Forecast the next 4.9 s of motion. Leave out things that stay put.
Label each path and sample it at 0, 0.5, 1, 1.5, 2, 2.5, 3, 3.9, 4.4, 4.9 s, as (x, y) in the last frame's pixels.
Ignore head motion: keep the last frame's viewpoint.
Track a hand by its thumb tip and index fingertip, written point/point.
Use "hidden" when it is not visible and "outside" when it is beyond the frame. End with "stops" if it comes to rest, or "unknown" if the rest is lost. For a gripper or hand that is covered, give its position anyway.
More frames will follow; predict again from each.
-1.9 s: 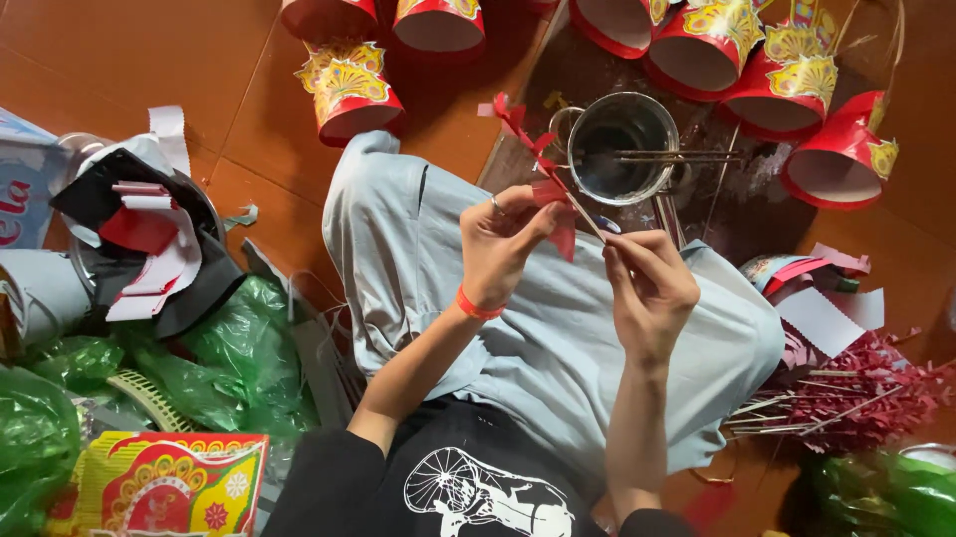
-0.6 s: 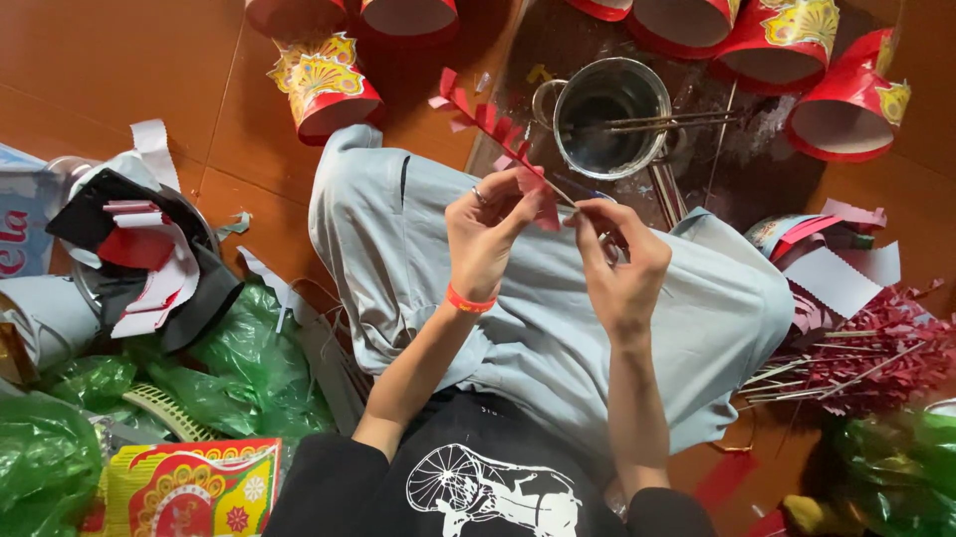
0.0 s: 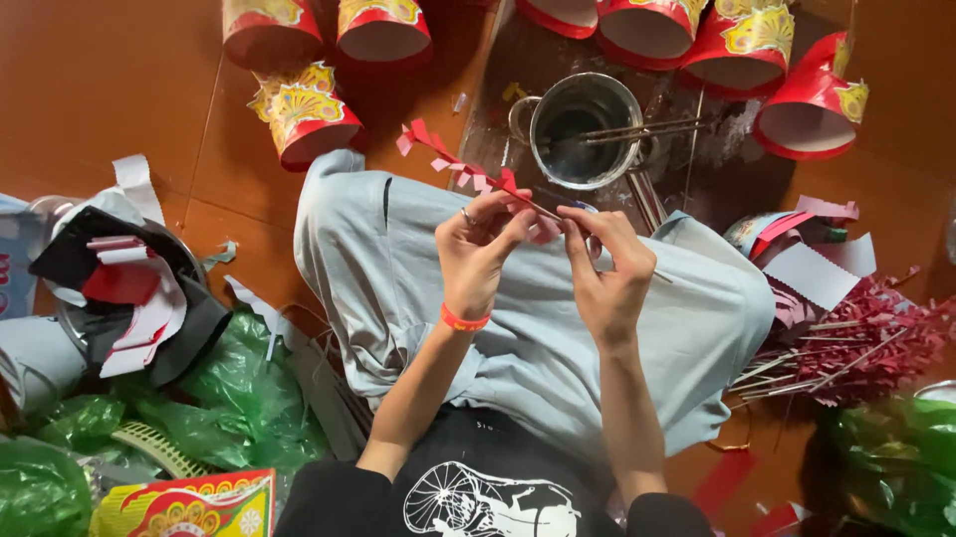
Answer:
wooden stick wrapped in red paper fringe: (530, 204) (540, 191) (548, 190) (542, 189) (541, 194) (533, 156) (537, 167) (511, 126) (498, 115) (493, 118)
left hand: (526, 214)/(524, 192) (537, 207)/(539, 189) (540, 211)/(543, 188) (544, 211)/(543, 198) (545, 212)/(544, 195) (543, 187)/(539, 171) (542, 176)/(545, 167) (495, 122)/(498, 118) (487, 115)/(490, 114) (485, 117)/(488, 115)
right hand: (567, 222)/(566, 206) (574, 215)/(575, 199) (578, 208)/(580, 192) (575, 209)/(583, 190) (571, 208)/(574, 199) (592, 215)/(586, 195) (604, 203)/(603, 180) (586, 150)/(574, 141) (565, 160)/(561, 155) (571, 172)/(564, 169)

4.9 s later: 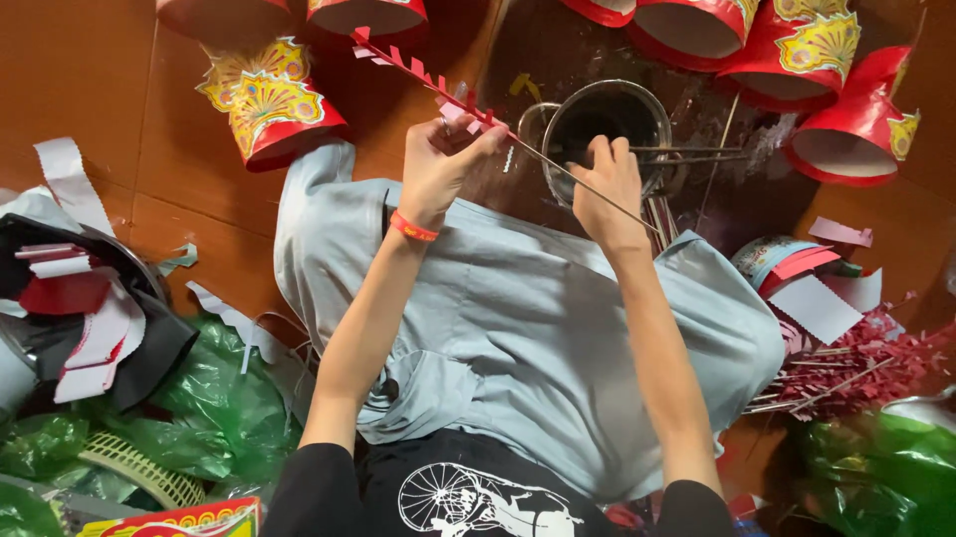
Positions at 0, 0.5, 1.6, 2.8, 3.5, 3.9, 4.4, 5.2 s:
wooden stick wrapped in red paper fringe: (505, 133) (496, 114) (594, 110) (580, 140) (591, 125) (567, 127) (558, 108) (619, 102)
left hand: (496, 133)/(499, 128) (507, 133)/(505, 124) (636, 147)/(640, 142) (678, 207)/(682, 204) (656, 177)/(660, 126) (652, 188)/(640, 113) (652, 177)/(630, 96) (684, 188)/(677, 121)
right hand: (583, 180)/(575, 176) (582, 159)/(583, 154) (670, 250)/(678, 203) (759, 291)/(771, 260) (716, 257)/(770, 230) (702, 248)/(769, 224) (721, 256)/(776, 246) (741, 271)/(779, 253)

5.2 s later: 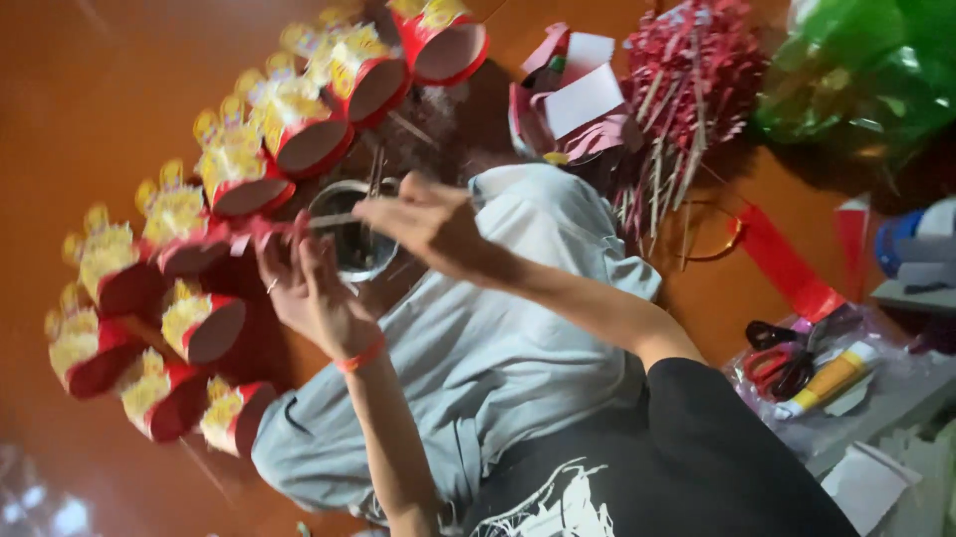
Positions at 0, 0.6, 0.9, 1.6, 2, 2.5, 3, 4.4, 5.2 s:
wooden stick wrapped in red paper fringe: (321, 221) (602, 113) (705, 73) stops
thin wooden stick: (418, 131) (418, 131) (418, 131) (418, 131) (418, 131) (403, 156) hidden (600, 211) (601, 198)
left hand: (301, 250)/(266, 237) (289, 316)/(294, 297) (284, 320)/(296, 304) (276, 322)/(286, 303) (298, 318)/(304, 300) (306, 319)/(304, 301) (317, 321)/(317, 304) (319, 313)/(323, 301) (318, 318)/(326, 308)
right hand: (386, 224)/(363, 206) (667, 63)/(688, 38) (546, 120)/(561, 79) (435, 179)/(462, 142) (432, 198)/(455, 162) (454, 175)/(438, 148) (469, 172)/(467, 170) (595, 160)/(597, 129) (600, 135)/(606, 113)

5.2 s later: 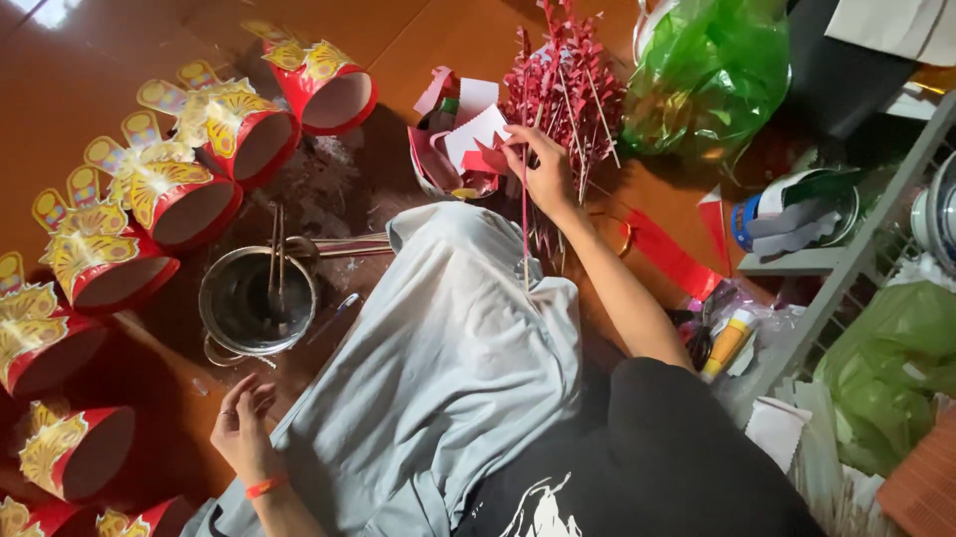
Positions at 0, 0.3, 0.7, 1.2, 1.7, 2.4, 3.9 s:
thin wooden stick: (526, 216) (539, 191) (559, 188) (332, 203) (388, 386) (318, 407) (376, 344)
red and pink paper strip: (487, 157) (524, 118) (516, 83) (344, 232) (322, 305) (310, 311) (261, 351)
left hand: (244, 391)/(252, 377) (242, 393)/(251, 380) (253, 387)/(264, 372) (286, 310)/(343, 302) (328, 330)/(338, 311) (308, 341)/(285, 305) (307, 384)/(232, 361)
right hand: (508, 149)/(509, 127) (516, 107)/(519, 85) (527, 86)/(532, 57) (370, 229)/(352, 188) (350, 385)/(321, 380) (353, 393)/(303, 399) (316, 311)/(291, 310)

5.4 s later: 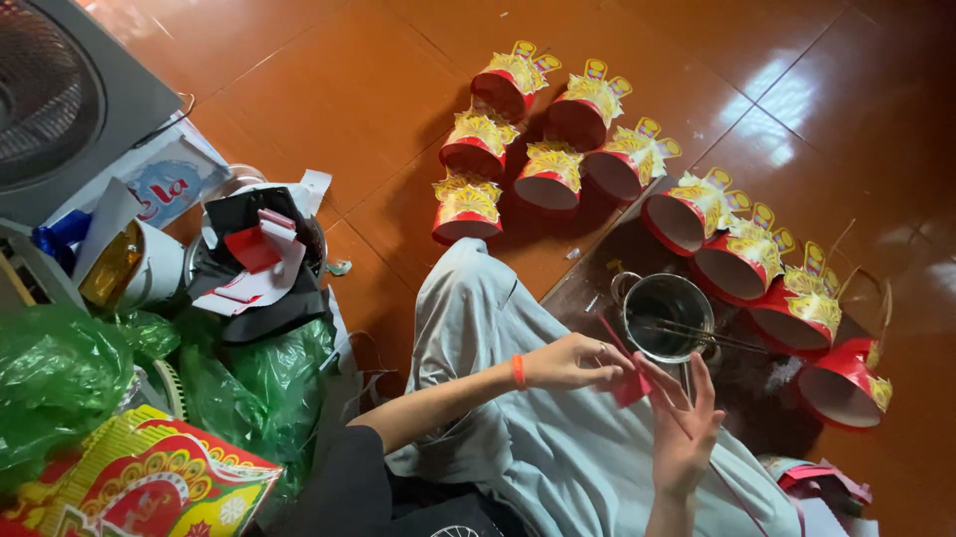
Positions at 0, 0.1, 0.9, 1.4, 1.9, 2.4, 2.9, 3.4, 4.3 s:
thin wooden stick: (680, 415) (685, 419) (612, 405) (617, 412) (624, 418) (617, 333) (578, 349) (589, 326) (607, 292)
red and pink paper strip: (629, 383) (626, 371) (624, 365) (651, 386) (672, 391) (696, 393) (688, 393) (671, 400) (652, 404)
left hand: (614, 373)/(631, 368) (614, 371)/(632, 365) (618, 332)/(632, 358) (630, 350)/(640, 375) (647, 365)/(655, 398) (628, 328)/(635, 355) (592, 337)/(591, 352) (640, 340)/(675, 331) (640, 324)/(640, 322)
right hand: (724, 415)/(699, 354) (734, 420)/(703, 356) (662, 393)/(682, 354) (662, 387)/(685, 361) (684, 393)/(702, 373) (706, 404)/(722, 390) (701, 402)/(724, 384) (686, 406)/(707, 387) (670, 402)/(699, 381)

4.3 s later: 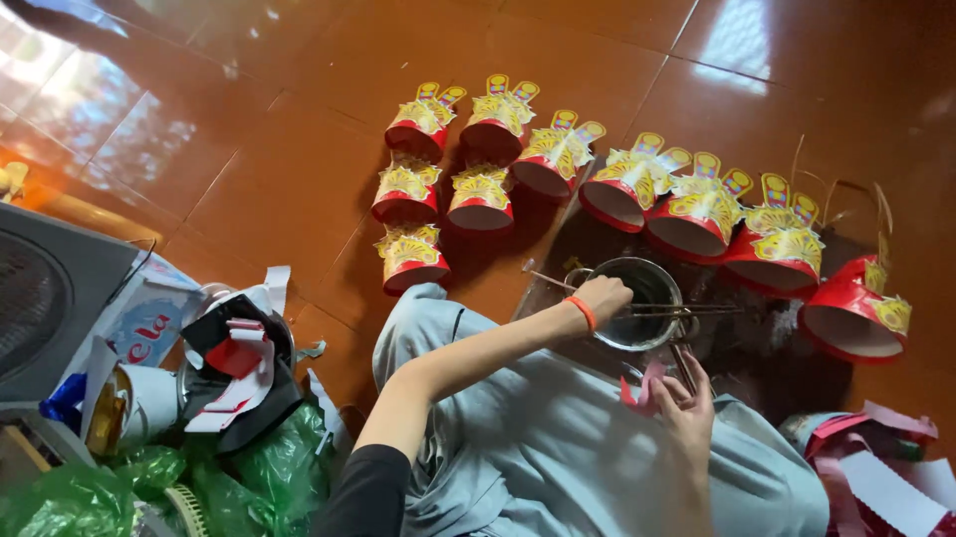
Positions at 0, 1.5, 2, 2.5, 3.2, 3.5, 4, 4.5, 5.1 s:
thin wooden stick: (575, 291) (567, 323) (565, 333) (584, 335) (588, 303) (627, 304) (686, 321) (662, 333) (662, 348)
red and pink paper strip: (642, 389) (643, 393) (643, 388) (648, 384) (635, 371) (673, 351) (690, 348) (688, 360) (714, 362)
left hand: (617, 311)/(617, 310) (580, 327)/(590, 326) (566, 331)/(574, 330) (578, 334)/(590, 332) (589, 302)/(599, 298) (614, 313)/(628, 308) (680, 336)/(692, 329) (673, 345)/(684, 340) (651, 358)/(673, 363)
right hand: (657, 382)/(684, 353) (655, 386)/(664, 364) (647, 386)/(661, 363) (645, 380)/(665, 360) (637, 364)/(654, 349) (688, 348)/(726, 316) (693, 355)/(764, 320) (690, 363)/(765, 323) (734, 360)/(805, 324)

